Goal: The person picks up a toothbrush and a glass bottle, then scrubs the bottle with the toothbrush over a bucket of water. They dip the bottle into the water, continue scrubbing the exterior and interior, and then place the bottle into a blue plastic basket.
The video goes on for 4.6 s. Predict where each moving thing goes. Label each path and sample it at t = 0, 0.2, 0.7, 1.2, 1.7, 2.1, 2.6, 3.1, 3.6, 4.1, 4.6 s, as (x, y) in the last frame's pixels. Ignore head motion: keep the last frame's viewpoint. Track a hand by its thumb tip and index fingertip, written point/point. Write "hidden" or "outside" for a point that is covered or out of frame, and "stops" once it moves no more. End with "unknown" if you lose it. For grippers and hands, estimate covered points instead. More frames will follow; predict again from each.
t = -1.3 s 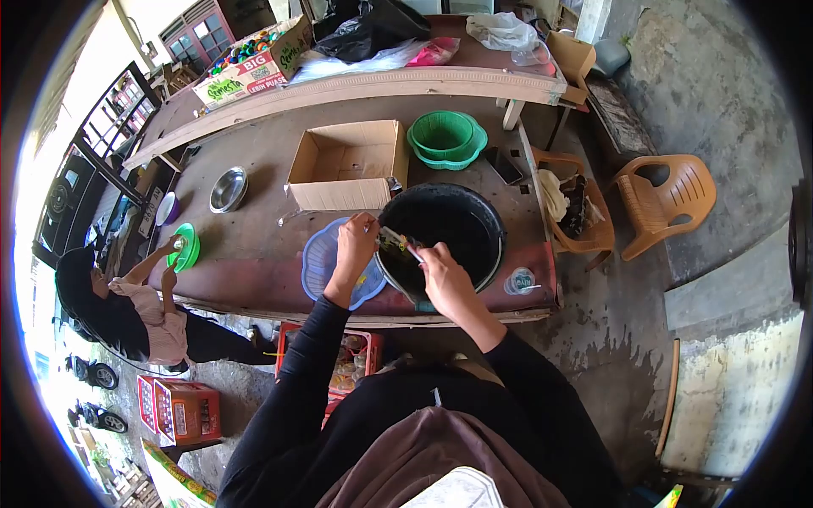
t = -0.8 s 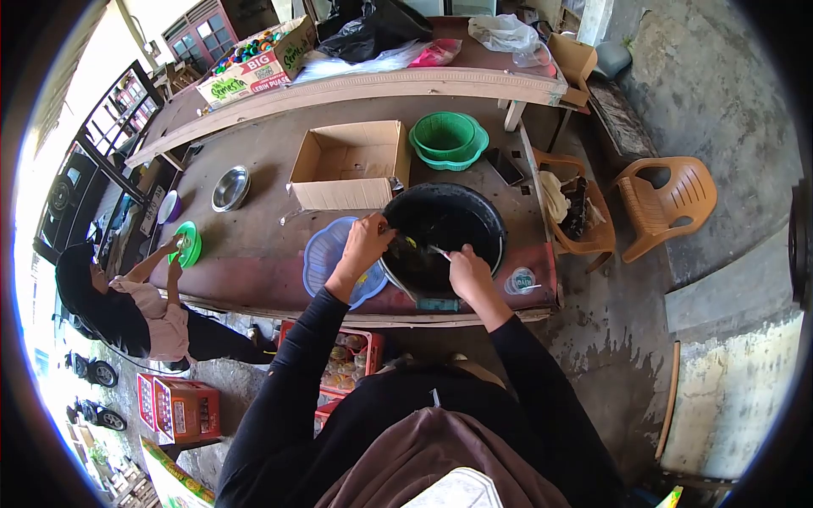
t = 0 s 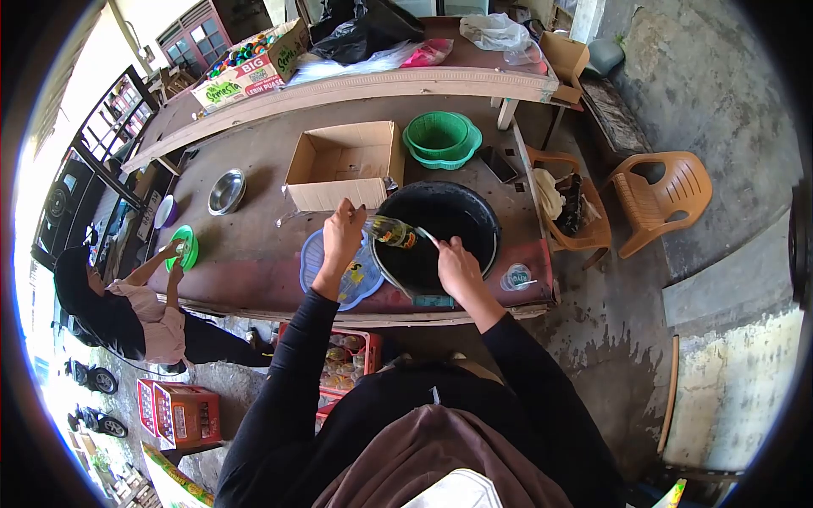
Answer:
clear glass bottle with yellow label: (387, 231) (378, 224) (378, 244) (361, 244) (367, 240) (374, 242) (405, 237) (405, 238) (408, 234) (409, 240) (418, 244)
pink and white toothbrush: (433, 240) (433, 226) (439, 243) (437, 242) (431, 229) (452, 224) (449, 241) (437, 248) (425, 232) (432, 240) (446, 249)
left hand: (361, 206)/(354, 214) (352, 208)/(344, 215) (333, 220)/(326, 224) (296, 252)/(298, 262) (304, 243)/(303, 252) (348, 233)/(340, 230) (397, 228)/(400, 217) (401, 227)/(392, 217) (398, 231)/(398, 224) (392, 238)/(404, 231) (412, 233)/(398, 225)
right hand: (441, 247)/(443, 249) (446, 238)/(446, 236) (451, 249)/(448, 245) (450, 252)/(449, 242) (446, 246)/(444, 234) (468, 237)/(466, 228) (468, 253)/(462, 243) (445, 250)/(445, 249) (436, 239)/(436, 238) (444, 245)/(443, 245) (455, 253)/(457, 253)

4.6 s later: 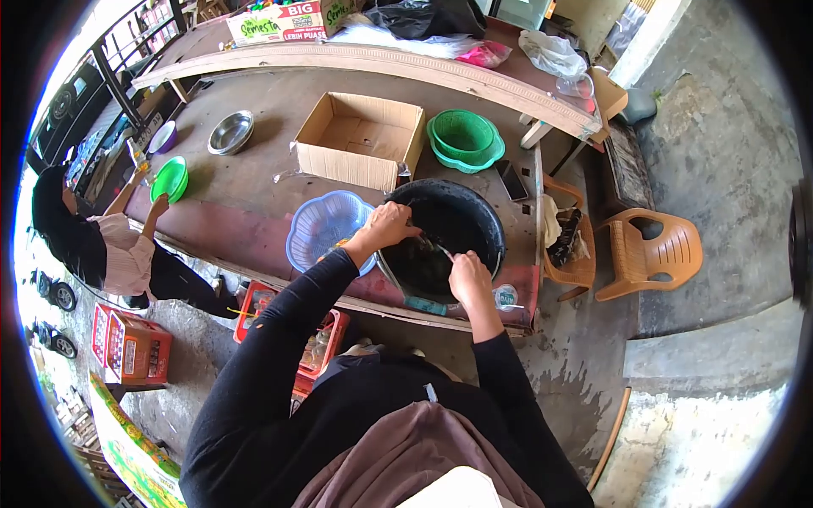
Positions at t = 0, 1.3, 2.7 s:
clear glass bottle with yellow label: (420, 241) (392, 224) (310, 204)
pink and white toothbrush: (448, 254) (436, 238) (450, 238)
left hand: (418, 228)/(405, 216) (370, 190)/(362, 196) (261, 170)/(258, 176)
right hand: (457, 261)/(457, 260) (447, 253)/(446, 247) (462, 264)/(464, 248)

